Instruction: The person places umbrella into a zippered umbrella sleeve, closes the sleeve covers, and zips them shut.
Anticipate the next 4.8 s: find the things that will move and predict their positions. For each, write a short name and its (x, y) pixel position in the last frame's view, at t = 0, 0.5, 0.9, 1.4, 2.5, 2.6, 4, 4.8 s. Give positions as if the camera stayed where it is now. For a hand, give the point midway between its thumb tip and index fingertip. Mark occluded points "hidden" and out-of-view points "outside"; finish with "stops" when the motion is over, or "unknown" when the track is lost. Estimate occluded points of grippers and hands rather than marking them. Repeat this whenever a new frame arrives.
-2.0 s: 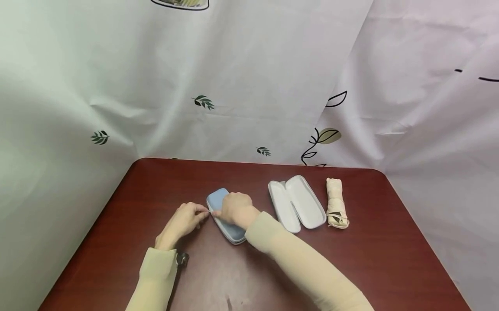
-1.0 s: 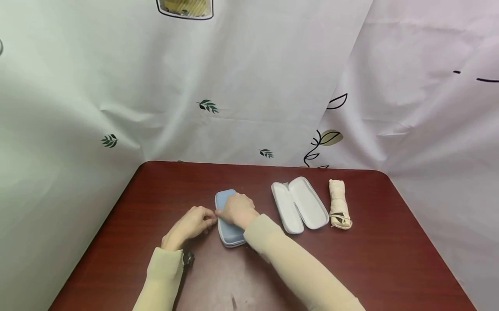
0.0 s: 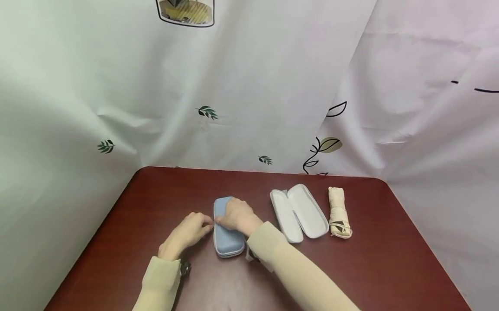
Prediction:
light blue zippered umbrella case: (228, 227) (227, 226) (227, 226) (227, 227) (226, 223) (227, 223) (234, 216) (232, 217)
left hand: (207, 230) (205, 233) (205, 233) (206, 231) (193, 240) (193, 241) (199, 234) (201, 230)
right hand: (219, 213) (222, 206) (215, 211) (223, 229) (226, 225) (229, 224) (227, 222) (232, 218)

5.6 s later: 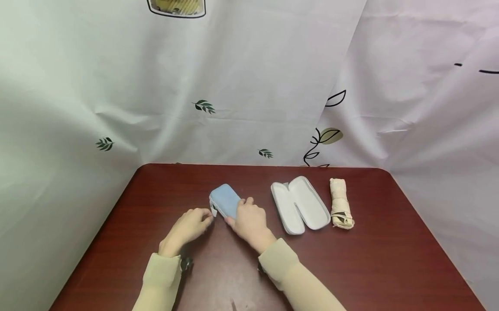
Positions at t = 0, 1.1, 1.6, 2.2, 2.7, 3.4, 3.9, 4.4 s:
left hand: (207, 222) (211, 221) (221, 213) (252, 207) (273, 208) (276, 203) (277, 208) (277, 208)
right hand: (230, 211) (235, 215) (276, 202) (316, 196) (337, 194) (340, 196) (338, 200) (336, 205)

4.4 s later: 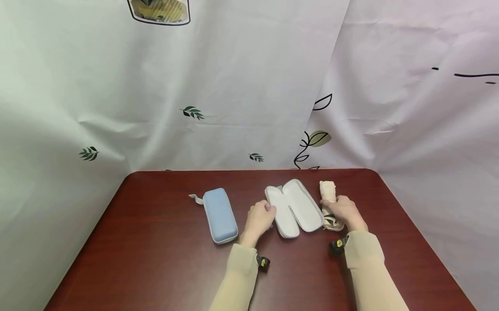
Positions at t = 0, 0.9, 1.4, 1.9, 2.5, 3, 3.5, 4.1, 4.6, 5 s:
folded cream umbrella: (331, 206) (330, 208) (313, 196) (296, 193) (295, 202) (298, 207) (299, 210) (300, 211) (301, 213) (299, 215)
left hand: (269, 212) (266, 205) (265, 206) (265, 205) (263, 204) (264, 204) (266, 204) stops
right hand: (327, 206) (326, 206) (310, 193) (294, 192) (293, 201) (295, 203) (292, 208) (289, 193) (284, 196) (283, 196)

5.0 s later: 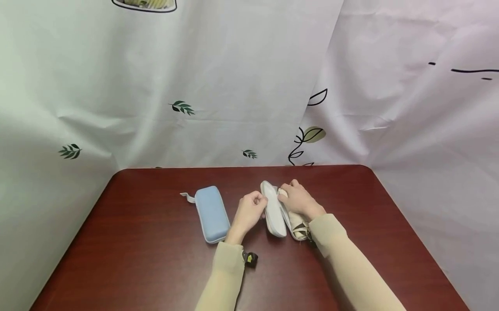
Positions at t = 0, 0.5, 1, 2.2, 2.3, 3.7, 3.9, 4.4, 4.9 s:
right hand: (277, 194) (276, 194) (278, 192) (305, 213) (305, 215) (302, 218) (301, 216) (297, 206) (284, 210)

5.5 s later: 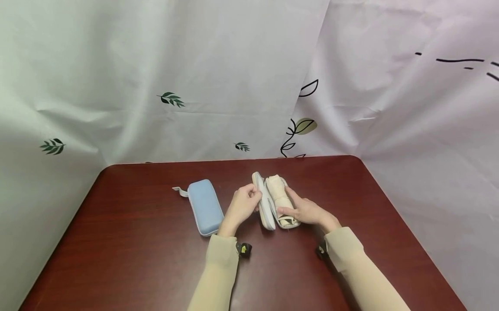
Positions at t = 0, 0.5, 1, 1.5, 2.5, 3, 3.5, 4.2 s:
left hand: (255, 198) (258, 195) (260, 196) (262, 196) (262, 188) (268, 191) stops

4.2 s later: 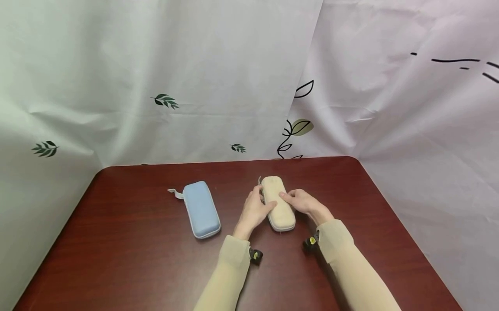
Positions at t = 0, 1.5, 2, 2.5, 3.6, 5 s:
left hand: (266, 194) (260, 203) (260, 205) (259, 211) (263, 228) (260, 221)
right hand: (279, 200) (274, 199) (272, 206) (272, 208) (278, 212) (273, 208)

